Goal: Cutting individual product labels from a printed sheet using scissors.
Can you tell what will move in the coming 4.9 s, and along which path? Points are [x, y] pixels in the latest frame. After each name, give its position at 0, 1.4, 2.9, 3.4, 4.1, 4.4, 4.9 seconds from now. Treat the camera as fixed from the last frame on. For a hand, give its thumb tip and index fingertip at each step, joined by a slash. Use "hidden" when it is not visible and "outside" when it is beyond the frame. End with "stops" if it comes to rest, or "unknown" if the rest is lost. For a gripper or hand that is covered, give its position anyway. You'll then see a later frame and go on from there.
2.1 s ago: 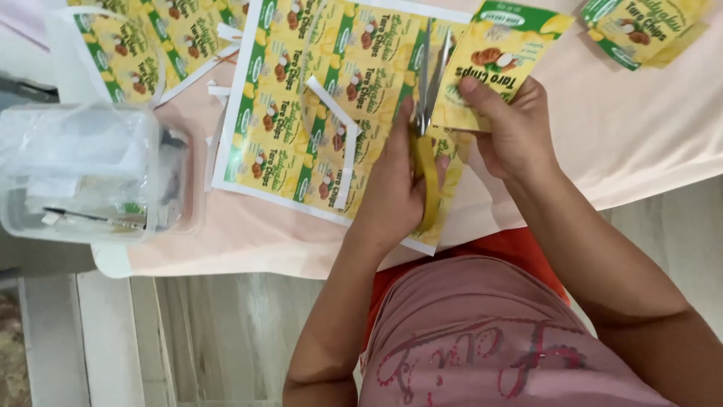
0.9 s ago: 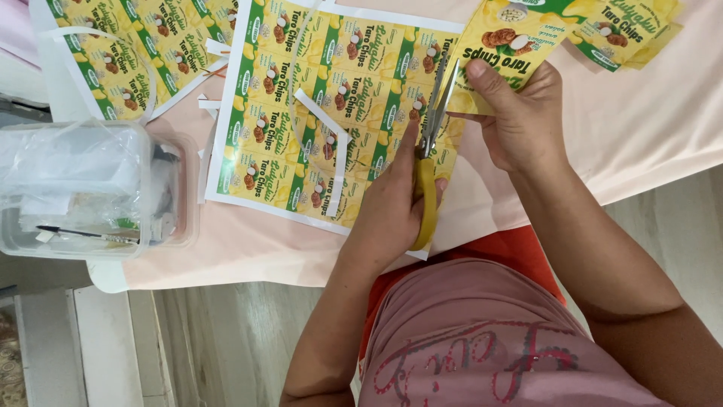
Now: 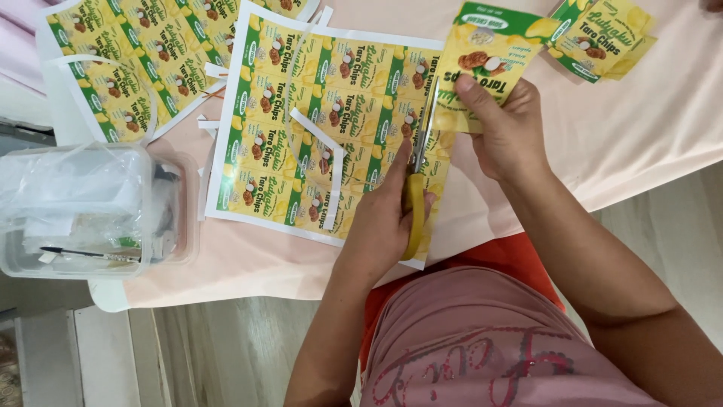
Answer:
yellow-handled scissors: [415, 175] [413, 166] [404, 160] [368, 155] [345, 163] [306, 170] [370, 183]
single taro chips label: [486, 66] [463, 86] [436, 105] [545, 22] [577, 35] [566, 41] [588, 52]
left hand: [431, 195]/[407, 136] [433, 189]/[402, 135] [429, 183]/[393, 134] [394, 162]/[389, 137] [368, 176]/[357, 152] [314, 197]/[289, 156] [365, 206]/[365, 168]
right hand: [461, 83]/[459, 71] [428, 99]/[431, 98] [405, 123]/[409, 127] [542, 57]/outside [540, 71]/[572, 27] [532, 58]/[561, 30] [439, 161]/[478, 111]

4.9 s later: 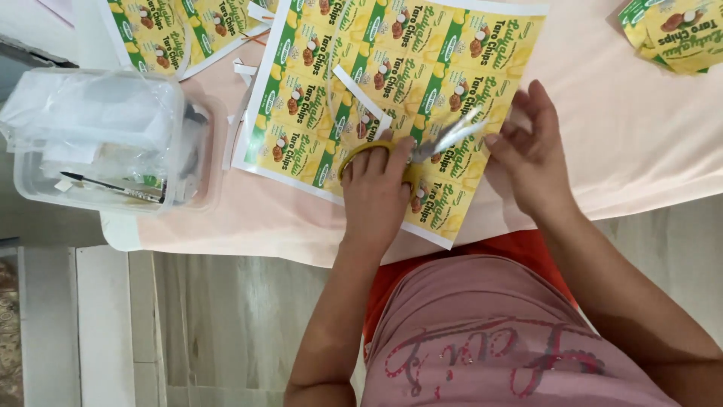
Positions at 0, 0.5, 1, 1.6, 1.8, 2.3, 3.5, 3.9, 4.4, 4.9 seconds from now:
yellow-handled scissors: [409, 155] [373, 93] [438, 103] [314, 60] [299, 60] [345, 41] [400, 226] [389, 264] stops
printed sheet of taro chips labels: [386, 107] [387, 97] [400, 89] [414, 78] [468, 67] [566, 38] [410, 90] [388, 153] [385, 170] [391, 173]
left hand: [399, 179]/[408, 137] [373, 126]/[356, 86] [438, 135]/[435, 90] [323, 83]/[303, 51] [306, 89]/[281, 54] [352, 72]/[342, 39] [413, 241]/[412, 224] [403, 280]/[391, 250] [392, 285]/[384, 244] [390, 285]/[382, 241]
right hand: [489, 140]/[538, 91] [482, 141]/[505, 88] [484, 141]/[497, 97] [507, 122]/[513, 81] [582, 94]/[599, 39] outside/[714, 20] [477, 142]/[487, 97] [445, 194]/[464, 152] [444, 212]/[465, 169] [444, 214]/[467, 173]

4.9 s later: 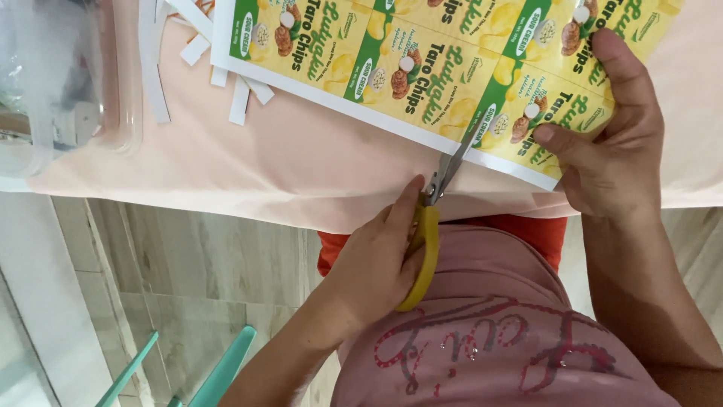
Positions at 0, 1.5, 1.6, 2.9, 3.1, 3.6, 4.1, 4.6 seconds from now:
yellow-handled scissors: [429, 207] [430, 211] [430, 211] [429, 208] [443, 181] [444, 176] [462, 146] [461, 139]
printed sheet of taro chips labels: [441, 57] [436, 57] [436, 57] [435, 36] [448, 8] outside outside outside
left hand: [424, 246]/[420, 177] [432, 249]/[421, 182] [429, 250]/[421, 181] [436, 245]/[429, 184] [456, 219]/[445, 152] [461, 216]/[453, 165] [466, 190]/[466, 163] [472, 187]/[462, 170]
right hand: [539, 134]/[598, 40] [537, 138]/[596, 46] [536, 137]/[596, 46] [533, 134]/[594, 46] [539, 132]/[595, 37] [538, 132]/[593, 39] [543, 129]/[598, 34] [545, 127]/[607, 26]

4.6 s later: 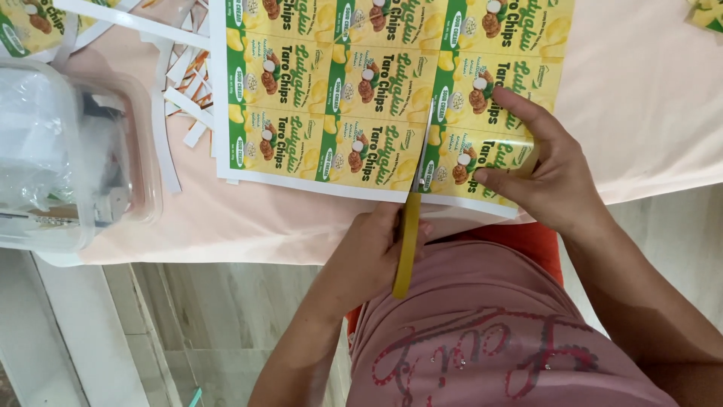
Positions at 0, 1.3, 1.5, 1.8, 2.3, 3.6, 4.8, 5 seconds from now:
yellow-handled scissors: [413, 197] [427, 93] [439, 78] [456, 71] [479, 83] [469, 28] [472, 12] [488, 19]
printed sheet of taro chips labels: [390, 57] outside outside outside outside outside [409, 14] [410, 15]
left hand: [430, 234]/[423, 221] [446, 124]/[456, 149] [455, 100]/[477, 132] [473, 89]/[501, 120] [478, 96]/[515, 139] [455, 44]/[478, 46] [501, 23]/[502, 31] [514, 57]/[503, 6]
right hand: [481, 173]/[497, 95] outside outside outside outside outside outside outside

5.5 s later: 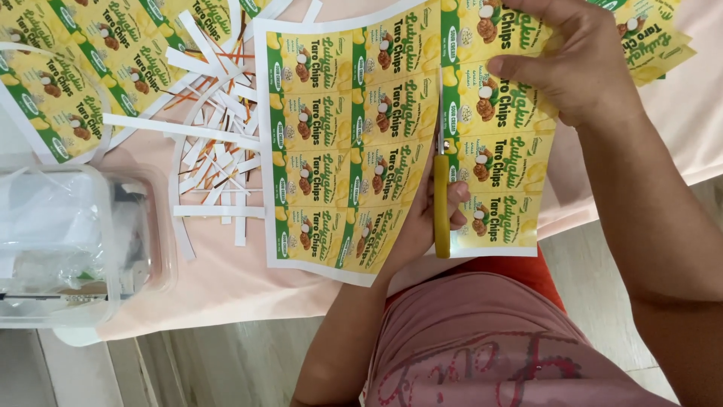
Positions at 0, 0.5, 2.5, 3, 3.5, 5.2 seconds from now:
yellow-handled scissors: [441, 158] [435, 141] [442, 144] [441, 143] [439, 130] [444, 165]
printed sheet of taro chips labels: [387, 140] [381, 145] hidden hidden [362, 163] [334, 163]
left hand: [460, 189]/[435, 143] [458, 167]/[445, 125] [461, 169]/[453, 153] [463, 173]/[435, 134] [457, 165]/[435, 113] [475, 188]/[444, 136]

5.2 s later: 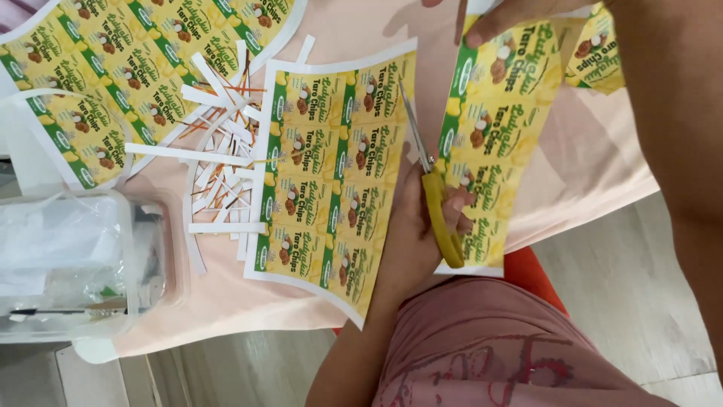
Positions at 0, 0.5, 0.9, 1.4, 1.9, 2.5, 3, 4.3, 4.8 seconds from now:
yellow-handled scissors: [432, 176] [380, 197] [338, 198] [355, 188] [406, 199] [405, 200] [404, 202] [401, 202] [397, 199]
printed sheet of taro chips labels: [333, 181] [322, 192] stops
strip of four taro chips labels: hidden hidden [536, 119] [538, 88] [579, 67] [573, 96] [582, 97] [593, 94] [572, 93]
left hand: [461, 196]/[431, 150] [441, 228]/[363, 169] [395, 201]/[342, 168] [404, 193]/[367, 162] [433, 214]/[399, 167] [429, 214]/[393, 165] [430, 218]/[392, 171] [422, 217]/[393, 172] [425, 215]/[392, 183]

